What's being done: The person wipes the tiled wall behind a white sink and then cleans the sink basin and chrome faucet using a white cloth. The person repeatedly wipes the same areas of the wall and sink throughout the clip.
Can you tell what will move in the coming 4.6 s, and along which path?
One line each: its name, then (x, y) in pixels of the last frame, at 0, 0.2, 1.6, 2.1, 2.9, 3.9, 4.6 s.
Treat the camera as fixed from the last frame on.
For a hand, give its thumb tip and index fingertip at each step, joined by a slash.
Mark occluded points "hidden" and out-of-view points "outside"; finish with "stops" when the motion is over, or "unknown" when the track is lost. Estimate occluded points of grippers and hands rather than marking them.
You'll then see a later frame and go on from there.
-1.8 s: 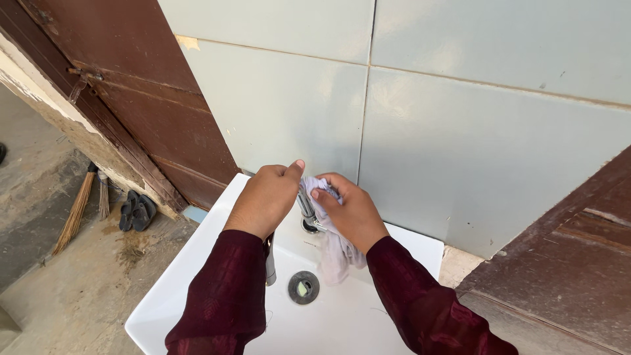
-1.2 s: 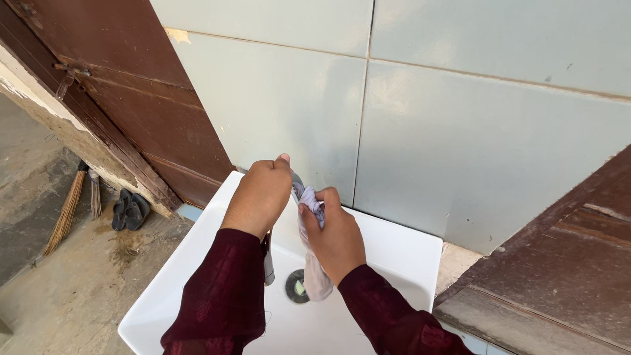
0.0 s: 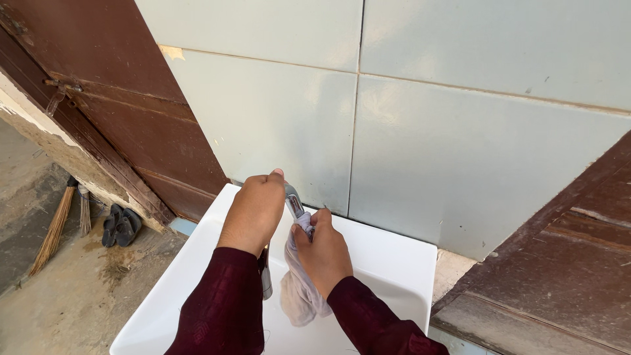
white cloth: (298, 276) (285, 261) (325, 252) (340, 250) (342, 248) (327, 252) (337, 248)
left hand: (276, 171)/(283, 197) (276, 171)/(286, 205) (279, 176)/(281, 205) (283, 180)/(284, 198) (278, 169)/(276, 179) (266, 177)/(285, 186) (279, 174)/(287, 197)
right hand: (295, 225)/(311, 224) (289, 212)/(305, 208) (305, 202)/(298, 197) (309, 205)/(304, 204) (305, 203)/(302, 204) (301, 194)/(302, 194) (306, 197)/(302, 198)

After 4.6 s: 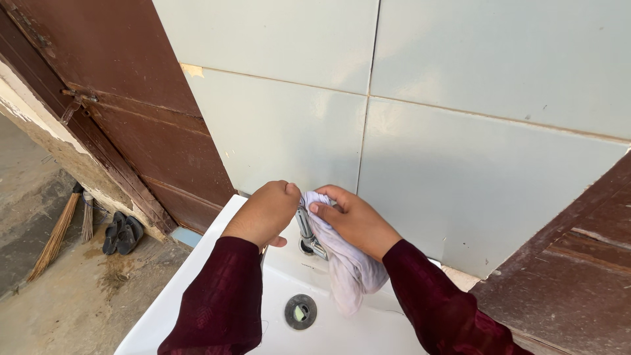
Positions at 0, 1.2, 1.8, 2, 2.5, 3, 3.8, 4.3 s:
white cloth: (343, 258) (349, 260) (342, 265) (347, 261) (346, 251) (339, 260) (341, 261) (334, 244)
left hand: (291, 185)/(297, 207) (292, 183)/(292, 213) (290, 182)/(292, 211) (292, 182)/(295, 208) (290, 185)/(293, 210) (286, 193)/(289, 214) (280, 188)/(290, 216) (249, 193)/(265, 210)
right hand: (315, 208)/(311, 209) (322, 223)/(320, 222) (320, 224)/(323, 222) (317, 216)/(321, 217) (314, 207)/(316, 213) (313, 210)/(316, 218) (314, 215)/(312, 222) (306, 196)/(305, 196)

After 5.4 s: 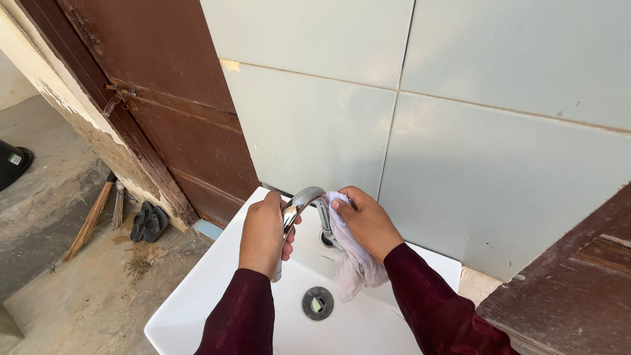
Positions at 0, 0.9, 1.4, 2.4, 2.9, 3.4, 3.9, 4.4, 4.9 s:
white cloth: (352, 250) (316, 249) (316, 253) (325, 243) (329, 243) (349, 256) (353, 247) (355, 219) (355, 215)
right hand: (333, 200)/(331, 202) (316, 215)/(321, 207) (323, 206)/(330, 202) (324, 207)/(332, 203) (323, 205)/(330, 202) (331, 215)/(332, 213) (332, 193)/(325, 191) (313, 179)/(314, 189) (298, 187)/(306, 192)

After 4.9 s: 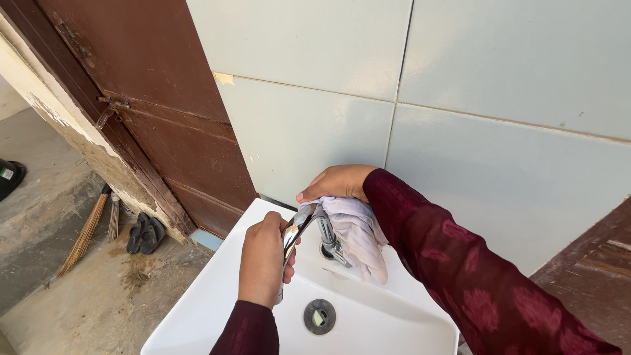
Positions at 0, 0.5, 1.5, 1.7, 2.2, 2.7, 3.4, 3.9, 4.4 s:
white cloth: (355, 229) (355, 247) (325, 247) (324, 253) (331, 249) (281, 237) (223, 252) (286, 303) (309, 212)
left hand: (273, 222)/(295, 240) (273, 220)/(295, 238) (270, 214)/(291, 240) (270, 216)/(291, 240) (257, 216)/(287, 231) (256, 220)/(279, 233) (198, 207)/(196, 178) (257, 248)/(284, 268) (304, 211)/(292, 177)
right hand: (297, 200)/(305, 205) (309, 206)/(311, 213) (291, 205)/(282, 205) (297, 197)/(294, 196) (325, 198)/(316, 191) (272, 258)/(261, 241) (276, 204)/(248, 169) (299, 198)/(307, 221) (300, 205)/(302, 215)

